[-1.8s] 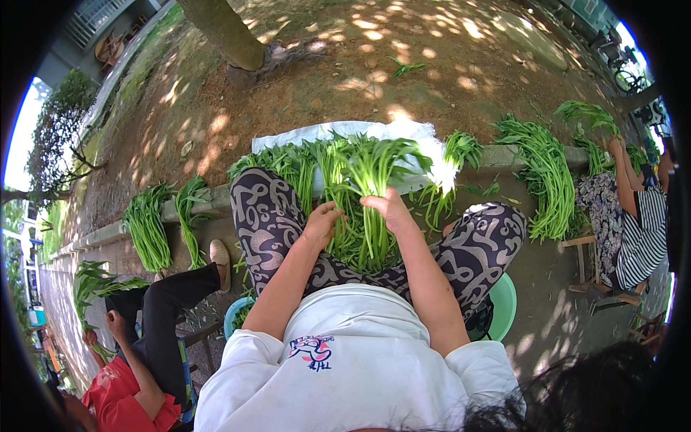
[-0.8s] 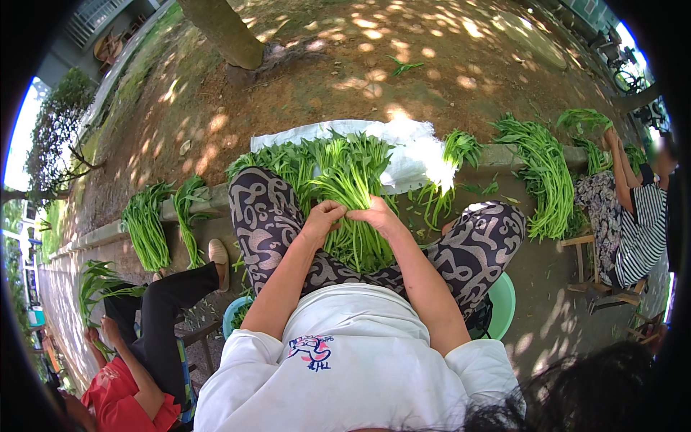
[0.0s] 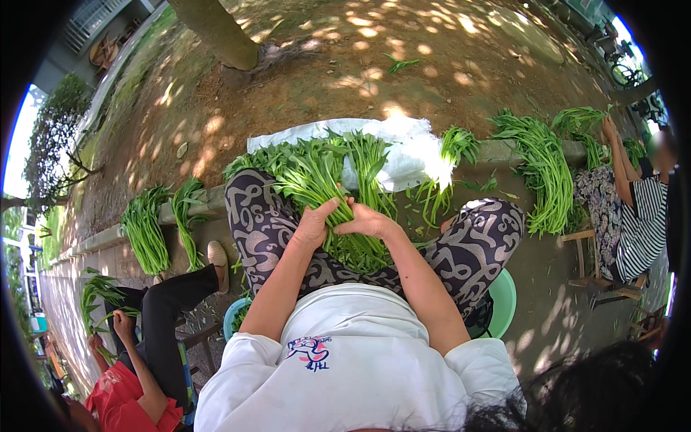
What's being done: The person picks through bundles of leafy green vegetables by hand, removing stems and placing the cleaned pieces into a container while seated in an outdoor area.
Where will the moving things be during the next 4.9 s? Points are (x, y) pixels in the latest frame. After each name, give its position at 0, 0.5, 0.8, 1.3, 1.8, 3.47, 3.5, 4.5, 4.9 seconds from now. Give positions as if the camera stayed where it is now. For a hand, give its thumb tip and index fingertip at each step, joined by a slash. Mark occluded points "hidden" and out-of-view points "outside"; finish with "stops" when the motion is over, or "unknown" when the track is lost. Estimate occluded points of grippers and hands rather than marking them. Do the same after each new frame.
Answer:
thick bunch of leafy green stems: (322, 192) (309, 186) (311, 182) (324, 185) (393, 156) (403, 167) (404, 167) (406, 174) (406, 174)
left hand: (336, 199)/(336, 187) (310, 174)/(312, 167) (298, 168)/(312, 159) (288, 163)/(301, 156) (328, 178)/(338, 178) (265, 176)/(264, 168) stops
right hand: (335, 235)/(343, 205) (327, 220)/(343, 173) (338, 212)/(343, 186) (359, 224)/(358, 202) (398, 178)/(403, 166) (408, 177)/(418, 184) (412, 175)/(419, 184) (427, 170)/(450, 173) (437, 170)/(449, 173)

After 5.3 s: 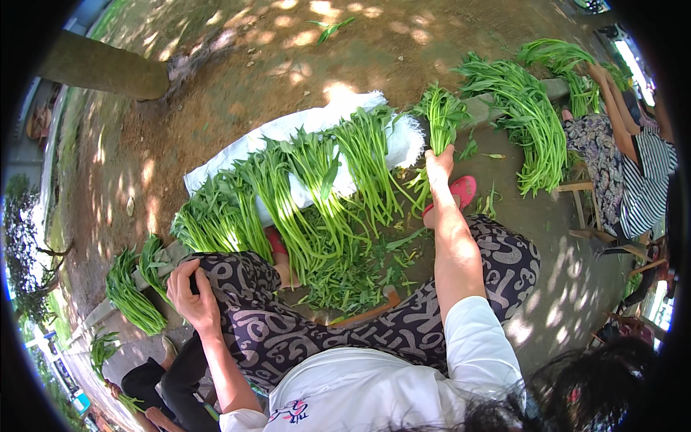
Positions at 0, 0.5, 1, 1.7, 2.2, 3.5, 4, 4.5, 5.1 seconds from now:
loose bunch of leafy green stems: (441, 138) (464, 116) (314, 151) (259, 272) (273, 261) stops
left hand: (198, 272)/(197, 265) (201, 274)/(198, 267) (226, 278)/(221, 267) (277, 273)/(279, 250) (251, 257)/(290, 237) (286, 264)/(288, 244) (292, 264)/(289, 246) (288, 268)/(293, 247) (288, 262)/(287, 250)
right hand: (429, 149)/(444, 148) (452, 132)/(466, 128) (319, 179)/(319, 151) (298, 293)/(289, 265) (292, 283)/(298, 275) (308, 262)/(310, 250) (304, 265)/(310, 250) (300, 270)/(304, 254) (313, 253)/(317, 242)

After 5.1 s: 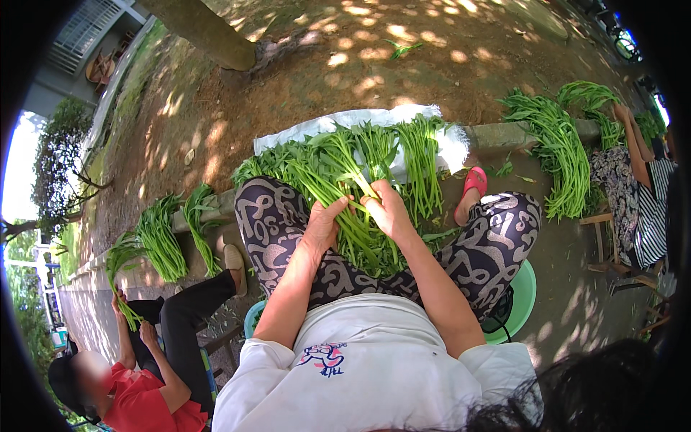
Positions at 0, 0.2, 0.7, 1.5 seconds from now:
right hand: (366, 199)/(371, 192) (376, 190)/(378, 184) (354, 208)/(362, 197) (414, 164)/(412, 163)

